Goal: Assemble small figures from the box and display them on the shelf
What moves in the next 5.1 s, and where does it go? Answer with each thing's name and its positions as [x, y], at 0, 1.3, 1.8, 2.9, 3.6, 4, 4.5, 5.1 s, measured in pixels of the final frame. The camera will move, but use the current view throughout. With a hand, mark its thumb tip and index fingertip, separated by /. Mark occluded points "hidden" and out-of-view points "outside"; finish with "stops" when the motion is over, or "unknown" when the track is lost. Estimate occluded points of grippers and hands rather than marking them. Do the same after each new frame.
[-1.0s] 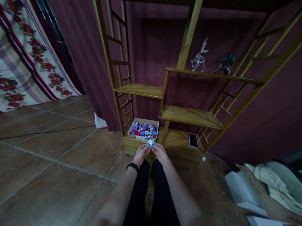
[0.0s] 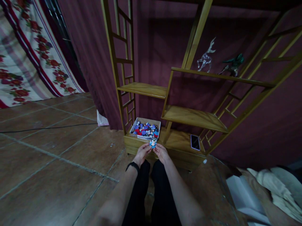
small white figure on a blue base: [153, 144] [153, 144] [152, 146] [152, 147] [154, 147] [155, 149] [158, 149] [155, 145]
left hand: [152, 147]/[150, 145] [154, 149]/[153, 146] [153, 150]/[152, 144] [155, 152]/[154, 145] [154, 151]/[155, 144] [155, 152]/[155, 145] [154, 152]/[157, 146] [155, 149]/[155, 143]
right hand: [155, 146]/[156, 145] [156, 146]/[156, 145] [155, 148]/[156, 145] [155, 149]/[156, 146] [156, 149]/[157, 145] [158, 150]/[158, 146] [159, 151]/[159, 146] [157, 147]/[157, 144]

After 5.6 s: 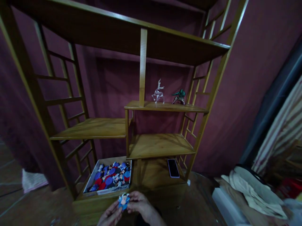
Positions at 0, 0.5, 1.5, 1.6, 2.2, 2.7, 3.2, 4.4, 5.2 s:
small white figure on a blue base: [124, 201] [127, 201] [121, 216] [124, 215] [122, 195] [127, 191] [131, 195] [127, 191] [129, 184]
left hand: [121, 210]/[121, 201] [127, 210]/[126, 201] outside/[119, 211] outside/[120, 209] [119, 206]/[120, 191] [122, 201]/[125, 184] [121, 206]/[129, 189] [127, 199]/[128, 190] [127, 188]/[125, 186]
right hand: [127, 207]/[128, 199] [134, 205]/[133, 201] [125, 225]/[126, 214] [126, 223]/[127, 212] [125, 201]/[126, 194] [128, 196]/[130, 186] [129, 200]/[132, 189] [129, 198]/[130, 190] [129, 192]/[131, 182]

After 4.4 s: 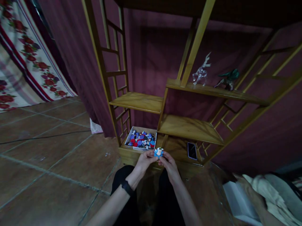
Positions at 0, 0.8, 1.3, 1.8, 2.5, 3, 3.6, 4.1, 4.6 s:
small white figure on a blue base: [159, 153] [160, 149] [163, 149] [166, 148] [170, 145] [170, 137] [165, 125] stops
left hand: [160, 158]/[159, 152] [158, 151]/[157, 149] [159, 152]/[159, 148] [163, 150]/[162, 147] [166, 146]/[164, 143] [165, 146]/[162, 142] [158, 152]/[156, 149] [153, 154]/[152, 152] [151, 156]/[150, 154]
right hand: [161, 157]/[160, 153] [161, 154]/[162, 148] [163, 154]/[163, 148] [167, 153]/[168, 148] [169, 146]/[168, 143] [170, 138]/[170, 136] [165, 127]/[165, 125] [164, 127]/[165, 125] [164, 128]/[166, 121]

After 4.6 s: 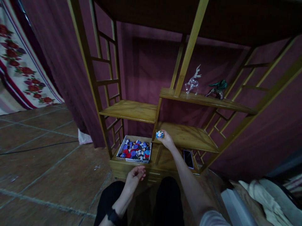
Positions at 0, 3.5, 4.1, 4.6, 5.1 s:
left hand: [146, 171]/[145, 168] [132, 195]/[140, 190] [130, 168]/[134, 165] [131, 152]/[134, 151] [133, 151]/[136, 150]
right hand: [159, 138]/[161, 130] [160, 139]/[162, 130] [161, 136]/[165, 129] [148, 154]/[146, 149] [138, 147]/[136, 144]

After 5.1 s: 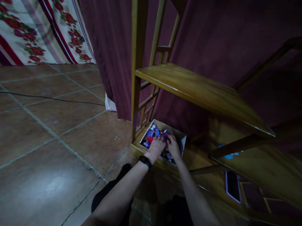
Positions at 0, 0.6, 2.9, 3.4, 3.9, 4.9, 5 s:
light blue round base: [176, 150] [176, 150] [176, 150] [175, 138] [157, 128] [163, 133] [164, 133]
left hand: [163, 145]/[165, 143] [163, 145]/[164, 144] [154, 126]/[153, 125] [169, 135]/[168, 134] [159, 128]/[158, 126] [164, 132]/[164, 130] [164, 133]/[163, 130]
right hand: [168, 140]/[166, 135] [164, 141]/[163, 134] [178, 151]/[175, 147] [173, 141]/[176, 137] [178, 141]/[175, 141] [171, 148]/[171, 144] [172, 144]/[172, 142]

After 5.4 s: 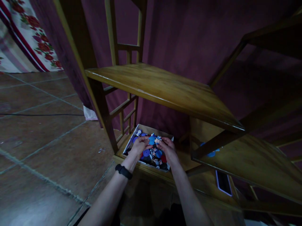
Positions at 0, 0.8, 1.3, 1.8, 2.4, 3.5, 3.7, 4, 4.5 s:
right hand: [160, 141]/[161, 140] [158, 143]/[158, 141] [159, 144]/[158, 142] [158, 144]/[158, 142] [156, 142]/[156, 137] [155, 141]/[154, 141] [158, 141]/[156, 140] [158, 141]/[156, 139] [160, 141]/[158, 138]

